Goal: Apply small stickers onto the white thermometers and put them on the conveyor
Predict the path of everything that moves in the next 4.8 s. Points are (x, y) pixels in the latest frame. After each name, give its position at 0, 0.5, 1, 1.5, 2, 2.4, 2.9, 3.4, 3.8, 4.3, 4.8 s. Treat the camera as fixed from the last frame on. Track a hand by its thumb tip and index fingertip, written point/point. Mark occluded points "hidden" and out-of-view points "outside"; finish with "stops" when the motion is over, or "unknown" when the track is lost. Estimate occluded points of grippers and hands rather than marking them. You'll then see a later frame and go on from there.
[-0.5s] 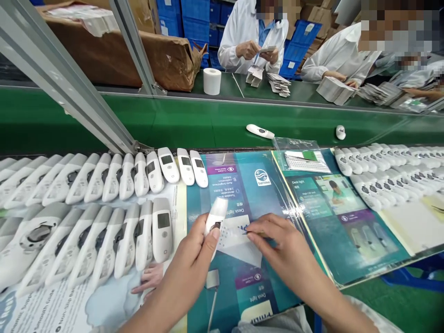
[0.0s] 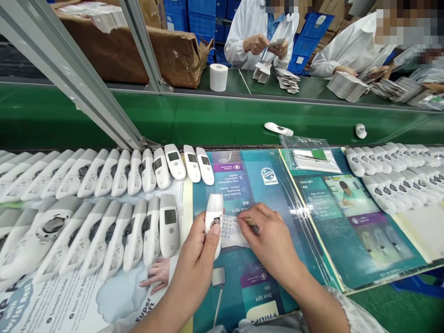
small yellow craft knife: (248, 220) (250, 220) (250, 229) (249, 236) (261, 232) (249, 241) (243, 236) (242, 235) (249, 227) (269, 160) (268, 121)
white thermometer: (214, 223) (214, 223) (211, 230) (208, 237) (211, 234) (219, 246) (212, 247) (210, 245) (211, 240) (226, 180) (255, 124)
white thermometer: (205, 166) (205, 166) (205, 166) (205, 166) (205, 166) (205, 166) (205, 166) (205, 166) (205, 166) (205, 166) (211, 192)
right hand: (242, 219)/(237, 223) (239, 218)/(239, 221) (243, 229)/(237, 232) (242, 234)/(237, 238) (243, 233)/(244, 238) (235, 242)/(234, 248) (231, 237)/(227, 245) (229, 236)/(224, 243) (236, 228)/(235, 226) (242, 158)/(244, 163) (261, 118)/(265, 117)

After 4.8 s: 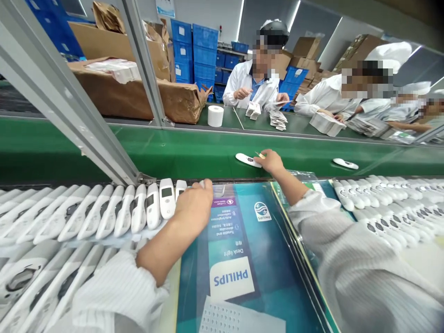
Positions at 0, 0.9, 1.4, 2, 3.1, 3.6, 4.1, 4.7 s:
small yellow craft knife: (261, 155) (261, 312) (271, 306) outside (257, 316) (253, 322) (250, 328) (248, 332)
translucent sticker sheet: (241, 320) (241, 320) (241, 320) outside outside stops
white thermometer: (248, 160) (303, 203) stops
white thermometer: (204, 231) (216, 320) (212, 300) (212, 307) (215, 312) stops
left hand: (205, 195)/(207, 189) (216, 304)/(216, 275) (216, 297)/(214, 266) (216, 300)/(214, 271) (221, 313)/(223, 304) (221, 317)/(217, 307) (219, 318)/(218, 307) (217, 318)/(217, 310)
right hand: (254, 153)/(258, 152) (253, 309)/(249, 314) (260, 311)/(259, 314) outside (238, 305)/(230, 324) (232, 304)/(226, 325) stops

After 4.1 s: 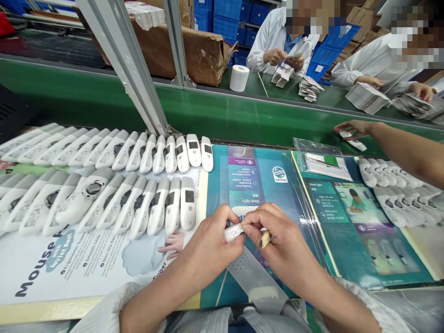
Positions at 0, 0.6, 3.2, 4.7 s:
small yellow craft knife: (264, 240) (263, 242) hidden (251, 212)
white thermometer: (234, 231) (234, 231) (364, 121) (364, 121)
white thermometer: (207, 154) (207, 154) hidden (229, 212)
left hand: (238, 234)/(237, 228) (235, 234)/(235, 230) (216, 148)/(214, 143) (227, 221)/(237, 214)
right hand: (247, 224)/(244, 234) (248, 225)/(244, 235) (324, 200)/(310, 194) (242, 213)/(236, 217)

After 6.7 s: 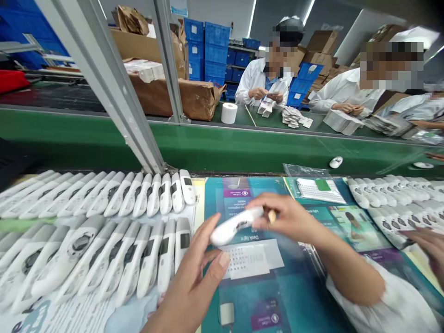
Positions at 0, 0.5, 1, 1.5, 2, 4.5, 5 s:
small yellow craft knife: (272, 216) (276, 242) (280, 264) (227, 303) hidden hidden hidden
translucent sticker sheet: (253, 258) (253, 258) (247, 270) (200, 310) (204, 297) stops
white thermometer: (237, 225) (252, 150) (381, 167) stops
bunch of white thermometers: (137, 261) (137, 261) (137, 261) (137, 261) (141, 256) (363, 259) (363, 259)
bunch of white thermometers: (43, 256) (43, 256) (43, 256) (43, 256) outside hidden hidden
right hand: (250, 220)/(245, 209) (254, 153)/(253, 152) (278, 264)/(269, 265) (214, 293)/(200, 274) (102, 322)/(75, 299) (296, 193)/(292, 186) (319, 194)/(317, 191)

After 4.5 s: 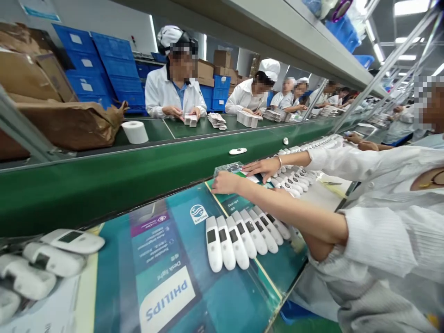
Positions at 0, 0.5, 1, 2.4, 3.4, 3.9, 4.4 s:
small yellow craft knife: hidden hidden hidden hidden outside outside (180, 325)
white thermometer: (73, 240) (73, 240) (73, 240) (73, 240) (85, 274) outside outside
white thermometer: (53, 259) (53, 259) (53, 259) (53, 259) (39, 293) (16, 331) (16, 331)
bunch of white thermometers: hidden hidden hidden (201, 241) (180, 260) stops
right hand: (220, 197)/(216, 192) (230, 193)/(229, 190) outside (224, 262)/(194, 266) outside outside outside/(172, 328)

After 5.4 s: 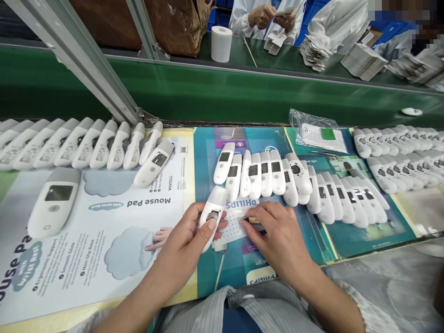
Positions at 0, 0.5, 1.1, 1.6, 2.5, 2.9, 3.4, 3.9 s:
small yellow craft knife: (253, 219) (266, 219) (242, 221) (242, 221) (241, 219) (241, 218) (245, 215) (260, 103)
white thermometer: (212, 216) (217, 218) (213, 234) (214, 231) (213, 228) (212, 227) (214, 222) (234, 107)
white thermometer: (155, 163) (155, 163) (155, 163) (155, 163) (155, 163) (155, 163) (155, 163) (157, 153)
left hand: (223, 214)/(220, 215) (220, 222)/(220, 213) (220, 235)/(225, 226) (219, 232)/(223, 224) (218, 229)/(223, 222) (218, 227)/(223, 220) (217, 217)/(222, 221) (153, 169)/(156, 158)
right hand: (246, 219)/(246, 218) (250, 220)/(253, 225) (231, 221)/(230, 227) (232, 221)/(229, 226) (229, 219)/(229, 224) (228, 218)/(228, 221) (232, 220)/(233, 210) (242, 114)/(247, 115)

